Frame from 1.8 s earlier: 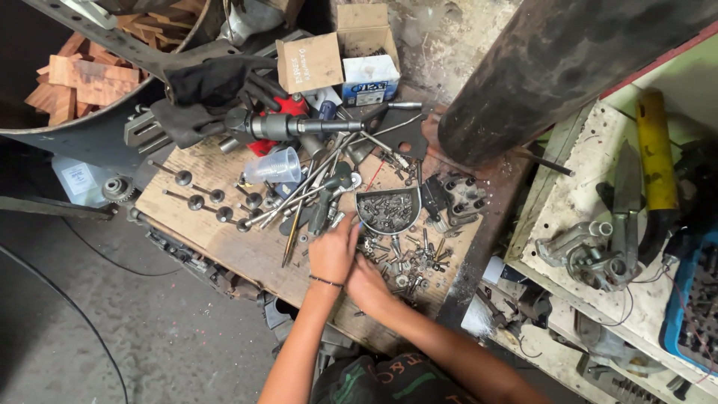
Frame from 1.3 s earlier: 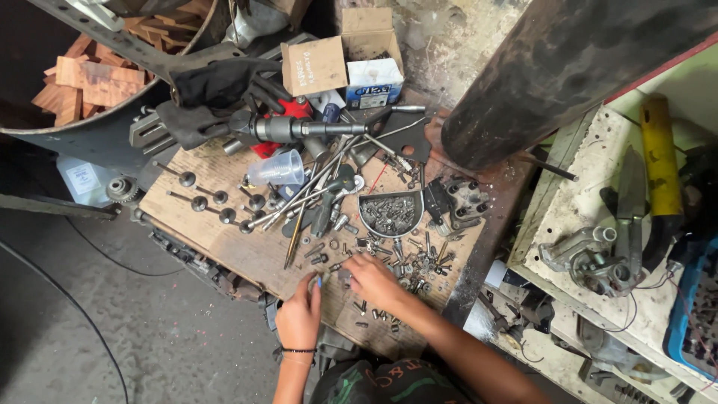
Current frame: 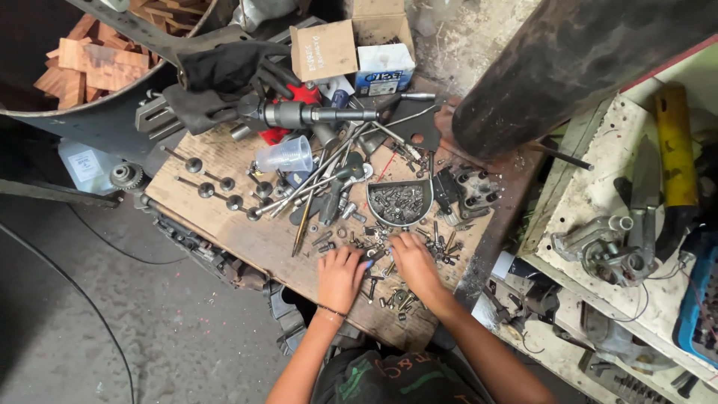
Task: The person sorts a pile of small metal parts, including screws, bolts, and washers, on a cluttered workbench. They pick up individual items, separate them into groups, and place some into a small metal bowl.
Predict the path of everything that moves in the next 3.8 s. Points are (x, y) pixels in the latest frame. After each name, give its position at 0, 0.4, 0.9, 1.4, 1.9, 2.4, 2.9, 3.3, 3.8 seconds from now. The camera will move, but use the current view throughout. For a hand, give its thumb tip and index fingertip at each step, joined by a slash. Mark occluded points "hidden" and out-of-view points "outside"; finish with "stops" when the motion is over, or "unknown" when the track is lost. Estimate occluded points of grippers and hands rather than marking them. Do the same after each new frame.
left hand: (368, 265)/(364, 255) (360, 268)/(355, 252) (330, 251)/(317, 243) (346, 257)/(338, 248) (389, 271)/(384, 261) (343, 256)/(338, 255) (352, 271)/(350, 264) (362, 288)/(356, 282) (394, 318)/(389, 301)
right hand: (392, 251)/(389, 241) (398, 259)/(393, 249) (374, 252)/(372, 244) (409, 258)/(410, 244) (428, 273)/(427, 254) (419, 266)/(417, 258) (386, 255)/(384, 246) (405, 218)/(407, 207) (423, 281)/(420, 272)

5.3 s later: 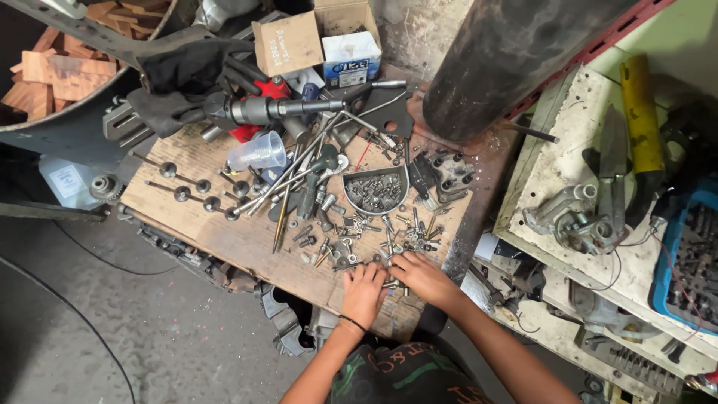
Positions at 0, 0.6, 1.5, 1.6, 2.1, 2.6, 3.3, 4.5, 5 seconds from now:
pile of loose screws, bolts and washers: (379, 245) (374, 247) (394, 242) (391, 245) (378, 243) (375, 244) (379, 242) (385, 242) (377, 243)
left hand: (388, 292)/(385, 279) (383, 285)/(375, 274) (394, 267)/(397, 249) (378, 262)/(377, 248) (368, 259)/(371, 255) (341, 266)/(347, 247) (364, 261)/(366, 251) (366, 259)/(371, 244) (341, 260)/(343, 247)
right hand: (401, 274)/(394, 273) (381, 193)/(381, 176) (434, 262)/(424, 257) (437, 258)/(427, 253) (414, 251)/(403, 240) (432, 251)/(404, 229) (412, 250)/(406, 243) (459, 374)/(458, 362) (463, 371)/(465, 382)

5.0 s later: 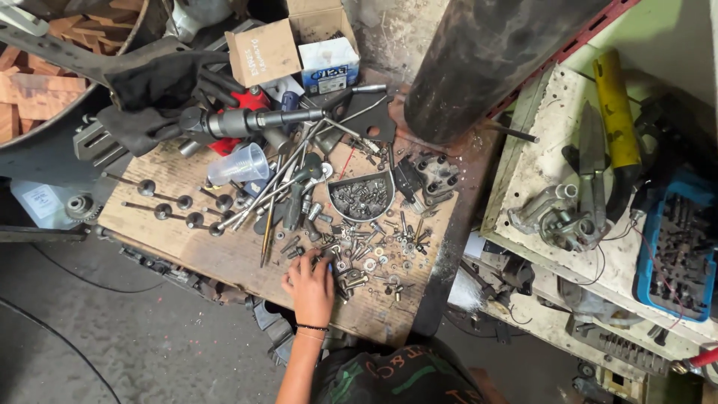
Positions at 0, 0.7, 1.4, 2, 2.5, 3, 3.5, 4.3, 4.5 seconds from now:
pile of loose screws, bolts and washers: (365, 251) (371, 249) (377, 248) (381, 249) (380, 248) (372, 251) stops
left hand: (329, 272)/(330, 258) (344, 271)/(354, 262) (384, 251)/(391, 242) (368, 241)/(376, 233) (366, 258)/(364, 249) (340, 283)/(338, 268) (359, 272)/(358, 263) (345, 270)/(348, 262) (349, 256)/(337, 233)
right hand: (458, 370)/(460, 380) (473, 320)/(469, 329) (438, 258)/(437, 252) (434, 251)/(429, 244) (429, 249)/(427, 242) (414, 233)/(415, 227) (402, 202)/(397, 191) (392, 215)/(384, 209) (384, 216)/(378, 205)

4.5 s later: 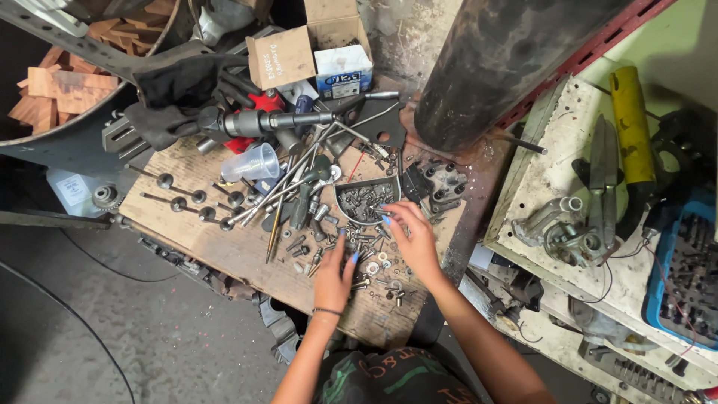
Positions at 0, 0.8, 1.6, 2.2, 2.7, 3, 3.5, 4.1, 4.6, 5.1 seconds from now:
half-round metal bowl of screws: (367, 201) (345, 212) (300, 297) (360, 282) (361, 280) (372, 278) (340, 278) (262, 270) (286, 273) (299, 268)
pile of loose screws, bolts and washers: (370, 256) (370, 256) (360, 245) (353, 229) (353, 229) (353, 229) (353, 229) (359, 239) (363, 241) (373, 244)
left hand: (354, 257)/(343, 234) (324, 224)/(325, 222) (278, 322)/(260, 299) (328, 288)/(316, 261) (329, 289)/(314, 263) (339, 285)/(325, 259) (305, 287)/(291, 260) (233, 295)/(221, 267) (255, 292)/(244, 268) (272, 293)/(276, 275)
right hand: (389, 220)/(383, 208) (410, 280)/(397, 277) (361, 230)/(357, 225) (409, 157)/(409, 156) (410, 160)/(409, 151) (386, 207)/(381, 199) (351, 297)/(348, 287) (354, 278)/(345, 250) (381, 263)/(371, 251) (412, 260)/(411, 255)

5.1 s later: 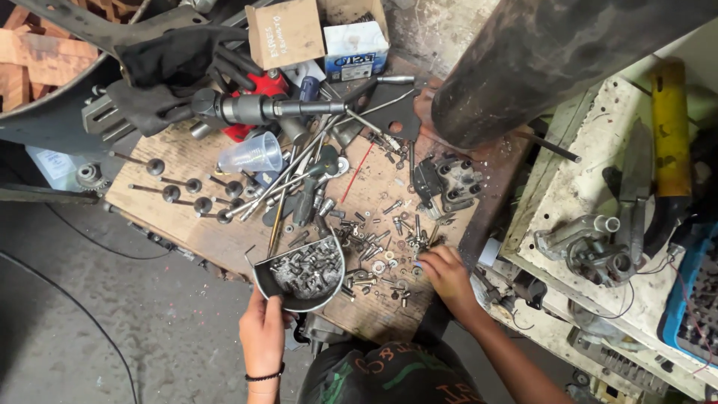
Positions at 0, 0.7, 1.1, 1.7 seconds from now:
half-round metal bowl of screws: (302, 273) (305, 286) (317, 297) (362, 321)
left hand: (274, 300)/(278, 280) (274, 312)/(271, 282) (284, 323)/(281, 290) (325, 345)/(322, 304)
right hand: (420, 264)/(419, 258) (411, 269)/(402, 252) (438, 335)/(427, 313) outside/(437, 383)

